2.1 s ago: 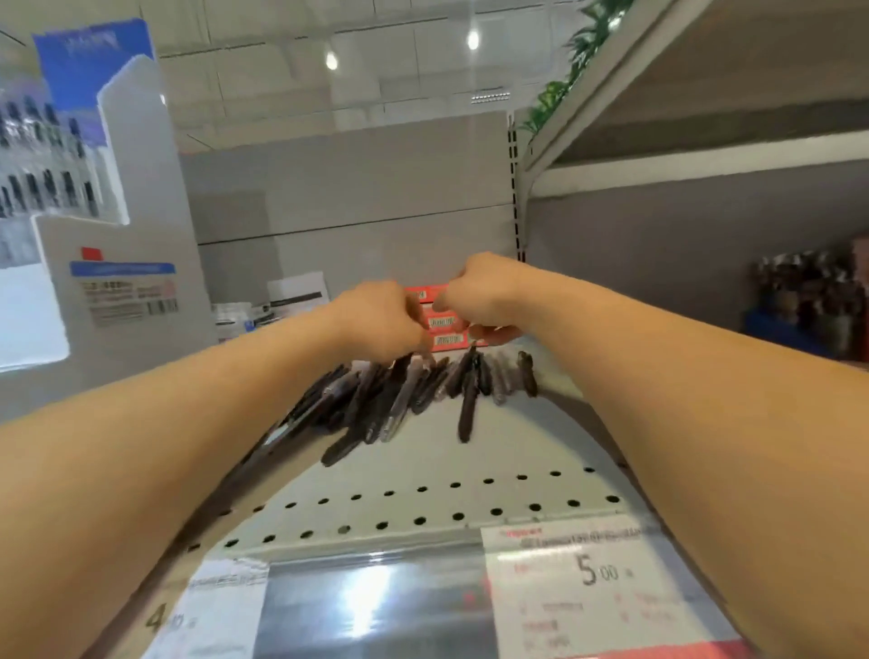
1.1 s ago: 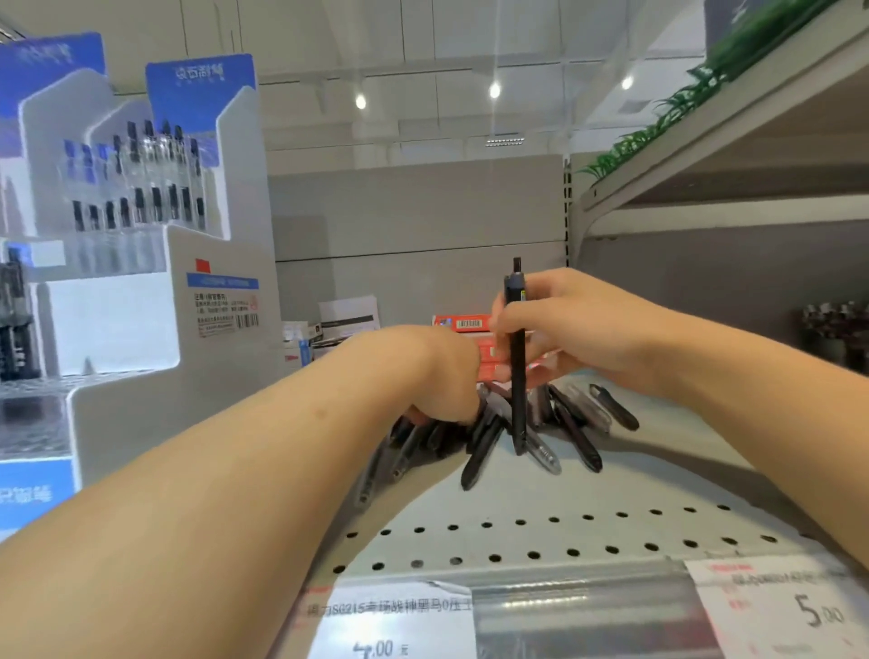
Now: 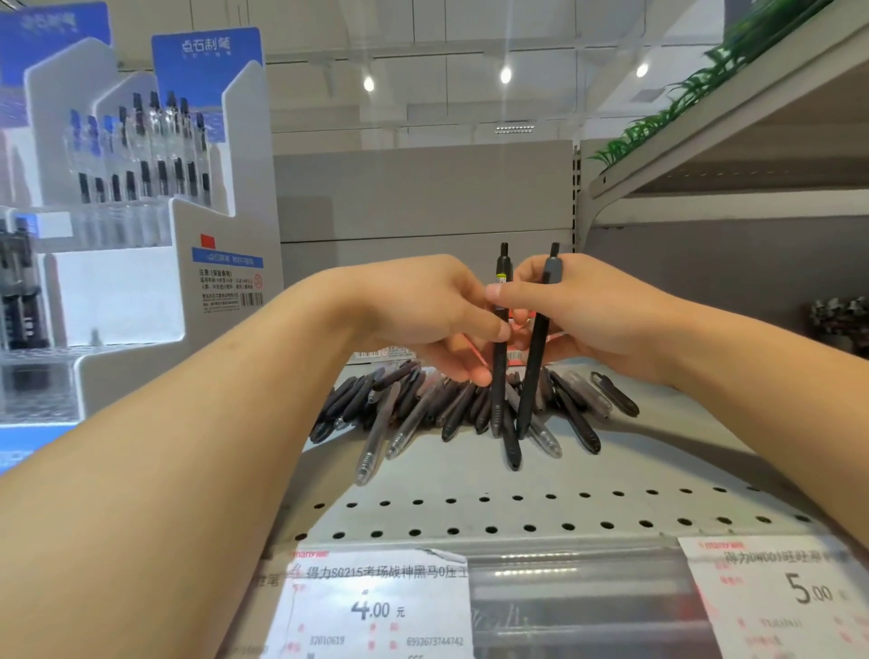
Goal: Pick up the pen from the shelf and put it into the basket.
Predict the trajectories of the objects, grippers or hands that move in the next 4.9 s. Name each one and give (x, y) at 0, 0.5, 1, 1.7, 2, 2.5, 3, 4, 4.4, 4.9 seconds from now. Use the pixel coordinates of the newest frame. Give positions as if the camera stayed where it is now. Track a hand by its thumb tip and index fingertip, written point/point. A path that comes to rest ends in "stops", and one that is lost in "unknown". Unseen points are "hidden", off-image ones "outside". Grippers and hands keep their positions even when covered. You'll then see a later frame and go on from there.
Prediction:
bunch of pens: (539, 342) (564, 312) (557, 341) (549, 340) (551, 338) (549, 341) (550, 343) (540, 340) stops
clear gel pen: (532, 425) (529, 420) (488, 380) (528, 343) (533, 345) (534, 344) (535, 350) hidden hidden hidden
black pen: (509, 432) (509, 432) (509, 432) (509, 432) (493, 435) (460, 370) (506, 346) (525, 350) hidden hidden
clear gel pen: (377, 435) (377, 435) (377, 435) (377, 435) (377, 435) (377, 435) (377, 435) (468, 350) (496, 348) (516, 348)
left hand: (500, 333)/(502, 348) (543, 373)/(530, 381) (500, 350)/(501, 334) (507, 361)/(495, 362) (519, 417)/(505, 406) (471, 362)/(483, 325) (487, 346)/(500, 302) (487, 286)/(489, 265) (509, 251)/(502, 268) (447, 359)/(432, 364)
right hand: (479, 289)/(502, 303) (531, 228)/(531, 238) (510, 270)/(505, 270) (508, 300)/(510, 295) (507, 313)/(508, 304) (508, 312)/(510, 305) (501, 305)/(499, 305) (495, 311)/(481, 300) (480, 323)/(455, 305) (486, 310)/(482, 293)

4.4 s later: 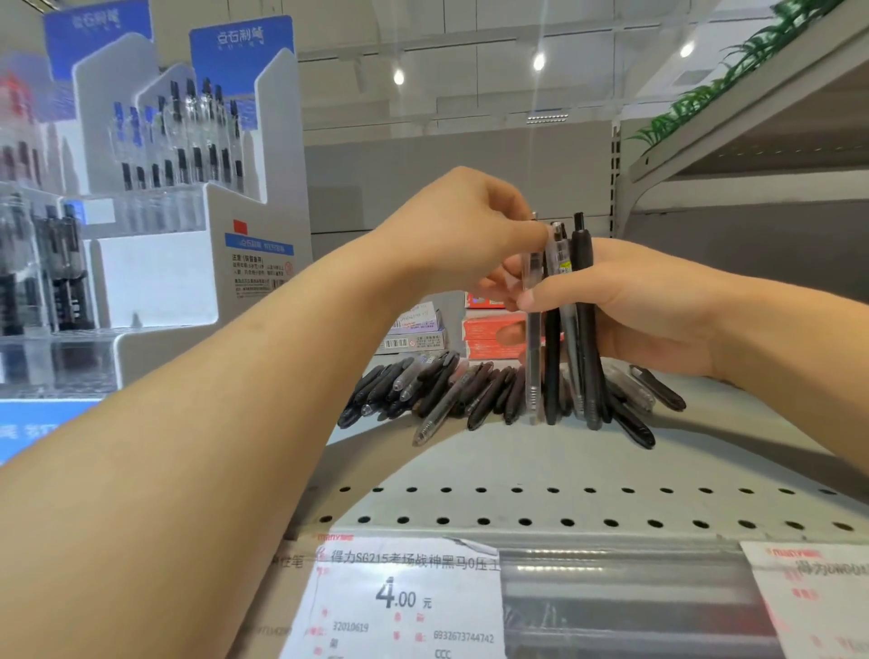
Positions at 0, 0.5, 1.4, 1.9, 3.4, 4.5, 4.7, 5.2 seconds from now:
bunch of pens: (570, 326) (571, 327) (576, 326) (572, 325) (580, 327) (578, 327) (584, 322) (586, 307)
clear gel pen: (532, 326) (556, 325) (564, 321) hidden hidden hidden hidden hidden
clear gel pen: (443, 408) (443, 408) (521, 318) (551, 325) (556, 327) hidden hidden hidden
black pen with gray top: hidden hidden hidden hidden (521, 302) (556, 331) (559, 322) hidden
black pen: hidden hidden hidden hidden hidden (491, 340) (508, 305) (540, 310)
left hand: (544, 231)/(537, 249) (476, 347)/(461, 352) (524, 241)/(536, 217) (483, 251)/(496, 258) (524, 321)/(512, 329) (484, 344)/(486, 323) (503, 328)/(505, 321) (548, 314)/(525, 324)
right hand: (512, 308)/(486, 289) (519, 294)/(515, 276) (514, 291)/(501, 283) (519, 298)/(518, 269) (527, 299)/(527, 278) (529, 305)/(533, 287) (534, 297)/(536, 284) (537, 271)/(530, 272)

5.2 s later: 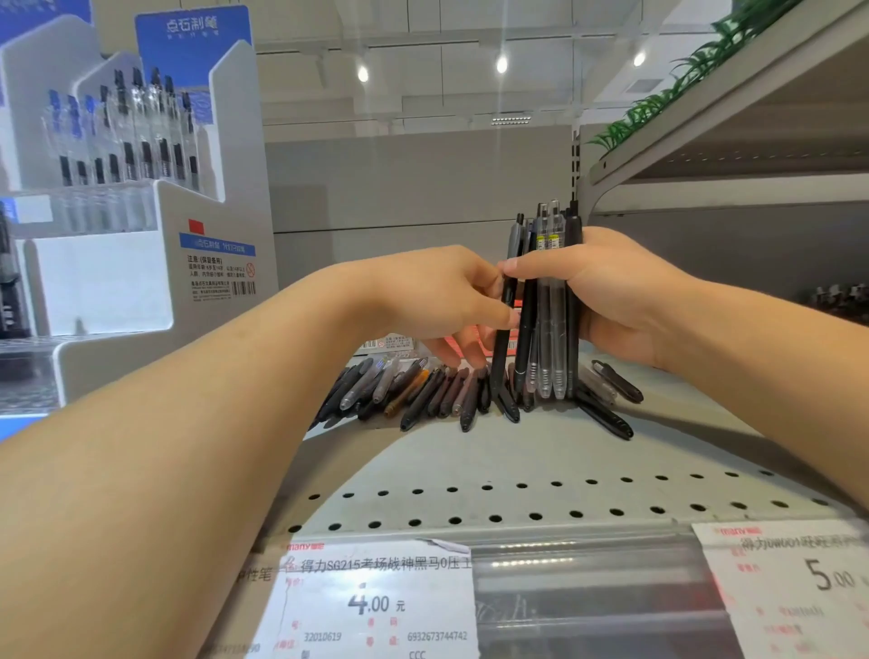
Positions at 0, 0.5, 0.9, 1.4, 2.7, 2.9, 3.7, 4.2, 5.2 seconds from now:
bunch of pens: (550, 306) (633, 255) (695, 310) outside (739, 445) (744, 451) (744, 451) hidden hidden
bunch of pens: hidden hidden hidden hidden hidden hidden (621, 342) (666, 311) (661, 311)
left hand: (514, 313)/(493, 323) (538, 286)/(547, 276) (691, 248)/(687, 197) (810, 384)/(763, 356) unknown
right hand: (503, 272)/(496, 273) (590, 223)/(599, 207) (645, 359)/(635, 346) (852, 342)/outside (790, 471)/(712, 437) (796, 463)/(704, 409) (641, 240)/(638, 236) (634, 266)/(621, 266) (622, 271)/(621, 288)

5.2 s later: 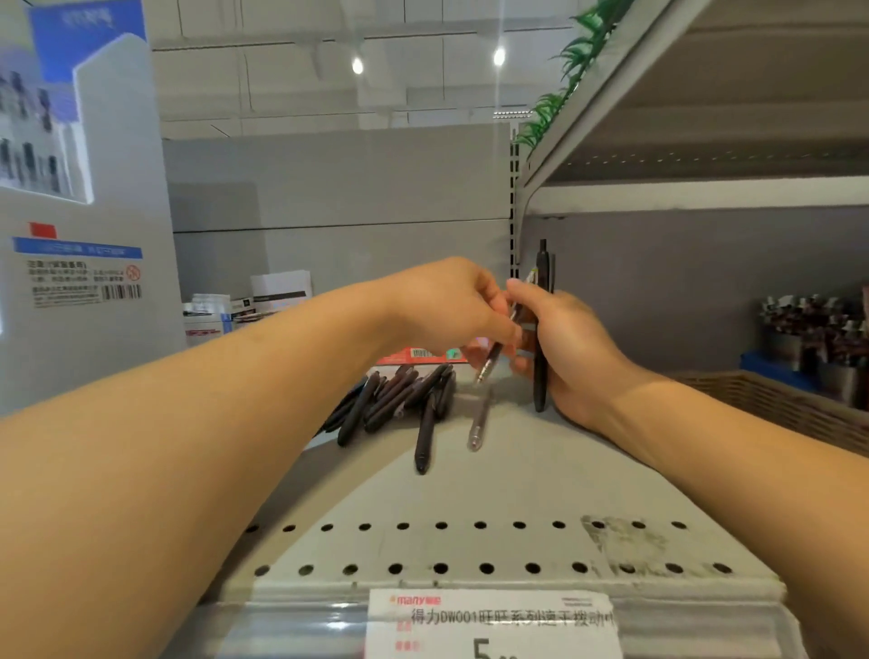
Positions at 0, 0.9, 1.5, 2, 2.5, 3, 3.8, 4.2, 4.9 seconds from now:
clear gel pen: (504, 333) (527, 328) hidden hidden hidden hidden hidden hidden hidden
clear gel pen: (479, 419) (462, 376) (490, 333) (520, 336) (521, 335) hidden hidden hidden hidden
black pen with gray top: hidden hidden hidden hidden (440, 351) (495, 342) hidden hidden hidden
black pen with yellow label: hidden hidden hidden (446, 395) (446, 395) (446, 395) (441, 407) (447, 378) (501, 318)
left hand: (515, 333)/(499, 328) (476, 353)/(463, 355) (486, 308)/(490, 314) (465, 359)/(439, 362) (436, 350)/(430, 354) (494, 326)/(494, 336) (466, 393)/(460, 382) (436, 369)/(445, 363) (486, 335)/(481, 321)
right hand: (504, 282)/(499, 301) (506, 298)/(498, 284) (485, 286)/(482, 285) (506, 293)/(508, 280) (493, 295)/(495, 291) (482, 285)/(495, 293) (502, 293)/(502, 280) (489, 309)/(485, 306) (486, 309)/(509, 298)

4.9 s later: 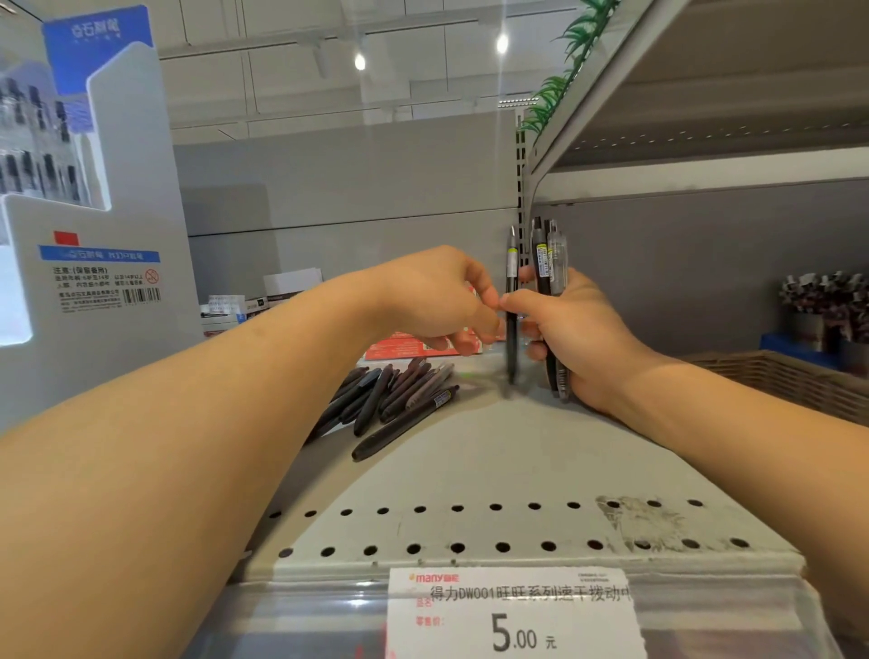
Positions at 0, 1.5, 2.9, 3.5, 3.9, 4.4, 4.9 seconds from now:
bunch of pens: (550, 312) (543, 318) (535, 317) stops
black pen with yellow label: (405, 423) (426, 398) (514, 303) hidden hidden hidden hidden
clear gel pen: (428, 389) hidden (433, 385) (495, 317) (509, 317) stops
black pen with yellow label: hidden hidden hidden (405, 394) (405, 394) (410, 402) (477, 325)
left hand: (498, 324)/(492, 310) (449, 337)/(450, 335) (442, 371)/(441, 360) (491, 320)/(496, 325) (437, 328)/(418, 331) (437, 382)/(425, 381) (480, 312)/(480, 309)
right hand: (496, 298)/(519, 285) (501, 298)/(503, 294) (490, 299)/(500, 301) (485, 296)/(491, 297) (489, 307)/(494, 295) (486, 307)/(491, 294) (487, 310)/(484, 294)

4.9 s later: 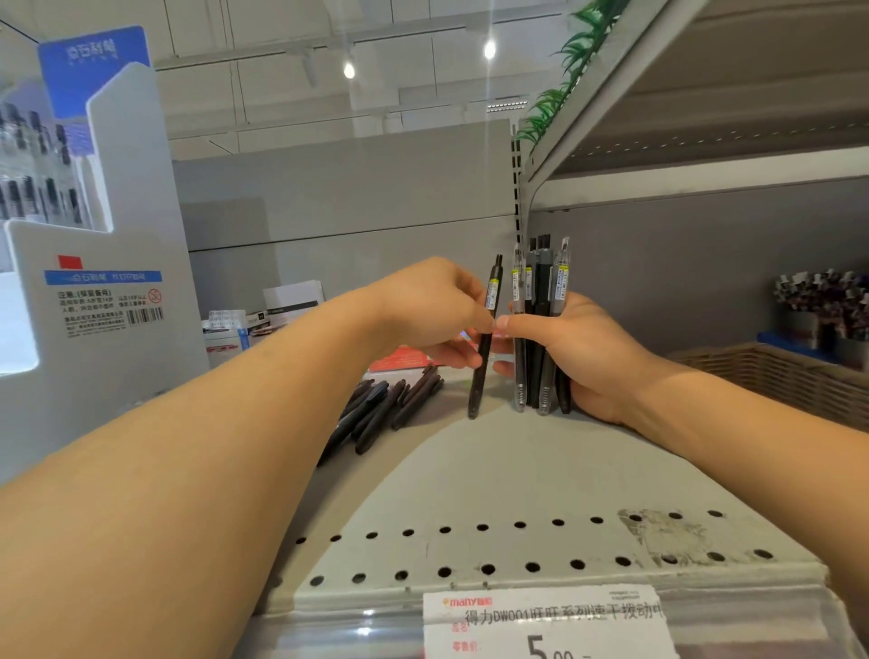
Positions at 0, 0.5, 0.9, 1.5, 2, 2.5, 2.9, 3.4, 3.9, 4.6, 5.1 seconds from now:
bunch of pens: (540, 326) (524, 329) (527, 333) (705, 340) (776, 414) (706, 448) (699, 457) (719, 467) (735, 491) (735, 491) hidden
black pen with gray top: hidden hidden hidden hidden hidden hidden hidden hidden hidden (429, 386) (422, 338)
left hand: (486, 324)/(486, 321) (506, 281)/(500, 296) (548, 271)/(530, 241) (688, 337)/(657, 351) (618, 401)/(601, 399) (639, 429)/(616, 421) (650, 416)/(618, 410) (634, 416)/(594, 404) (627, 403)/(605, 411) (419, 394)/(385, 393) (430, 280)/(417, 308)
right hand: (493, 321)/(489, 306) (482, 342)/(479, 315) (472, 348)/(465, 326) (663, 362)/(674, 369) (763, 442)/(754, 430) (760, 466)/(714, 453) (759, 480)/(714, 467) (765, 491)/(722, 471) (796, 506)/(696, 444) (487, 384)/(484, 374) (445, 277)/(440, 260)

